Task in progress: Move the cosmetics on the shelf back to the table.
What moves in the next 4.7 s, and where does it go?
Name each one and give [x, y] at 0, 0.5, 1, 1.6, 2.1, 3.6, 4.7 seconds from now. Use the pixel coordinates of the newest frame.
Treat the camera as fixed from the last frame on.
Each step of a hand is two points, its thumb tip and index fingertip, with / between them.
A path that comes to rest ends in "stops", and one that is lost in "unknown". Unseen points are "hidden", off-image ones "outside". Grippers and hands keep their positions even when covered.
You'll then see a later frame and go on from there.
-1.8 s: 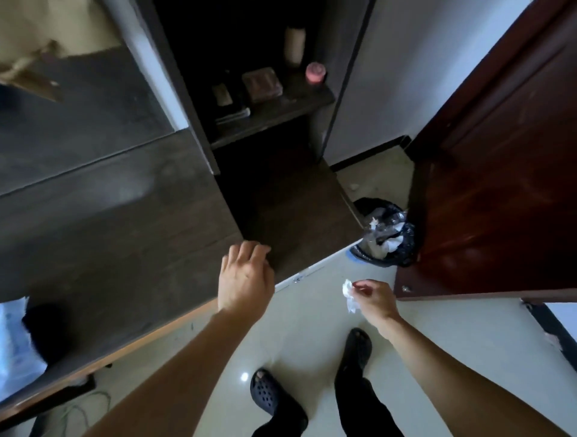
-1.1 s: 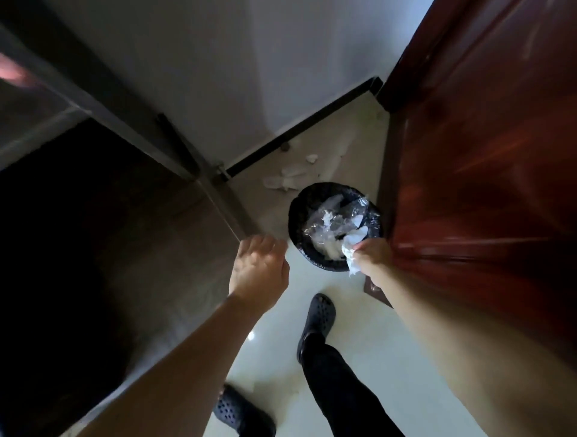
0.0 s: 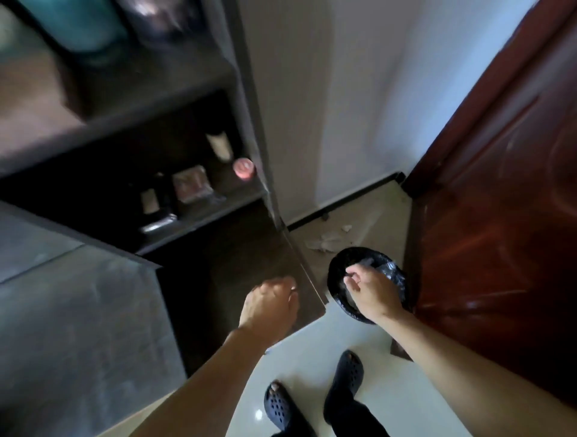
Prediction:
small square pink compact with clear lid: [192, 184] [192, 184] [194, 182] [199, 207] [67, 342] outside outside
small round pink pot: [243, 169] [243, 169] hidden hidden [168, 289] outside outside
left hand: [296, 290]/[297, 284] [164, 257]/[169, 242] [198, 202]/[184, 170] [194, 225]/[181, 193] [53, 369]/[42, 357] outside outside
right hand: [346, 276]/[346, 270] [248, 230]/[248, 217] [232, 180]/[228, 167] [237, 199]/[227, 185] [154, 308]/[147, 291] outside outside/[3, 382]

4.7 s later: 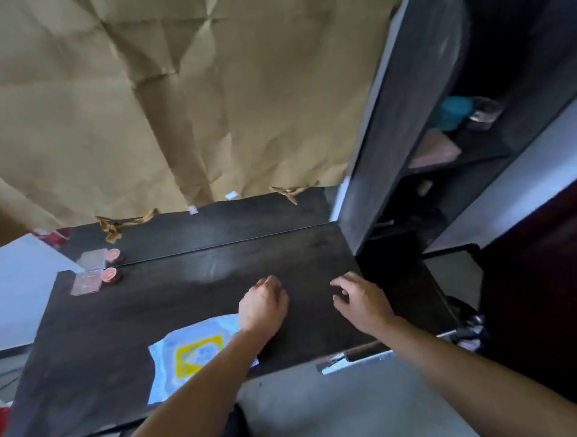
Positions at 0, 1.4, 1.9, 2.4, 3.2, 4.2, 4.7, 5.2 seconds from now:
clear rectangular case with label: [384, 219] hidden [396, 227] [343, 290] [165, 295] [150, 269] [142, 271] [142, 271]
foundation bottle with black cap: [424, 187] hidden [431, 197] [402, 264] [230, 261] [172, 253] stops
left hand: [282, 288]/[279, 287] [397, 212]/[374, 209] [410, 241]/[389, 229] [359, 310]/[336, 298] [174, 310]/[153, 299] [129, 292]/[141, 273] [170, 290]/[169, 281] [357, 283]/[357, 275]
right hand: [335, 299]/[332, 287] [418, 188]/[422, 189] [424, 201]/[432, 203] [394, 271]/[404, 268] [226, 270]/[235, 268] [163, 263]/[175, 256] [232, 263]/[235, 254] [407, 267]/[410, 255]

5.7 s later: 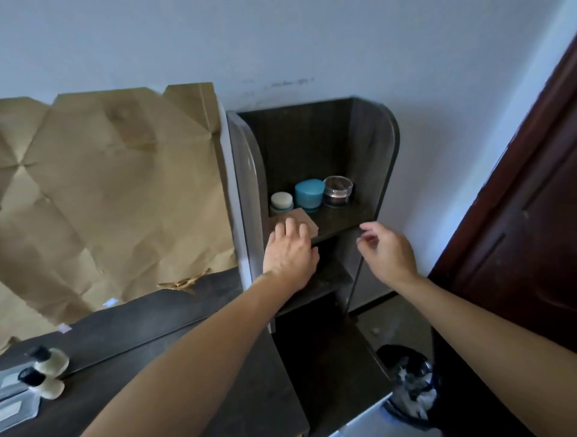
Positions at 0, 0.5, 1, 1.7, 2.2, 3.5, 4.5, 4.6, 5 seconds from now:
pink rectangular palette box: [298, 222] [302, 227] [303, 259] [207, 363] [116, 431] [93, 377] stops
small pale blue jar with white lid: [281, 202] [281, 202] [284, 203] [294, 233] [213, 349] [140, 351] stops
left hand: [317, 244]/[304, 225] [305, 245]/[301, 219] [316, 279]/[292, 253] [239, 363]/[196, 367] outside/[95, 432] [103, 392]/[100, 374] [328, 250]/[326, 235] [327, 220]/[322, 199] [320, 210]/[315, 179]
right hand: [360, 240]/[360, 227] [337, 184]/[335, 175] [284, 195]/[275, 184] [288, 245]/[290, 223] [199, 366]/[206, 334] [152, 355]/[152, 337] [368, 260]/[367, 245] [369, 239]/[367, 225] [349, 206]/[346, 185]

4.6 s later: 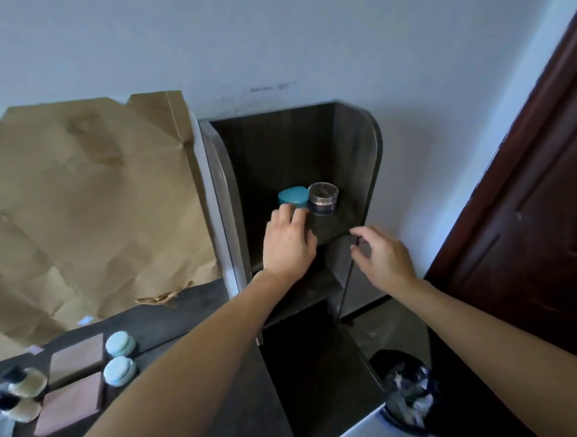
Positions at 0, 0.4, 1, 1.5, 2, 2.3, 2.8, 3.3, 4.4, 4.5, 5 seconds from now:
teal jar: [294, 197] [294, 197] [284, 224] [292, 302] outside outside [155, 359] [157, 351] [153, 353] stops
clear round powder jar: [323, 198] [323, 198] [314, 200] [324, 238] [253, 391] [219, 377] [192, 337] stops
blue wet wipes pack with yellow label: outside outside outside outside outside outside outside outside outside outside [246, 408]
left hand: [309, 231]/[304, 209] [304, 219]/[299, 187] [298, 232]/[281, 213] [311, 311]/[290, 288] outside outside/[138, 431] [155, 368]/[153, 343] [156, 360]/[153, 331] outside [79, 425]/[83, 427] [209, 392]/[207, 379]
right hand: [353, 250]/[352, 235] [334, 215]/[330, 192] [314, 213]/[313, 190] [325, 260]/[320, 226] [248, 433]/[239, 365] [213, 405]/[210, 352] [189, 351]/[186, 326] [194, 355]/[192, 325] [140, 433]/[148, 436] [170, 412]/[178, 418] [269, 416]/[275, 407]

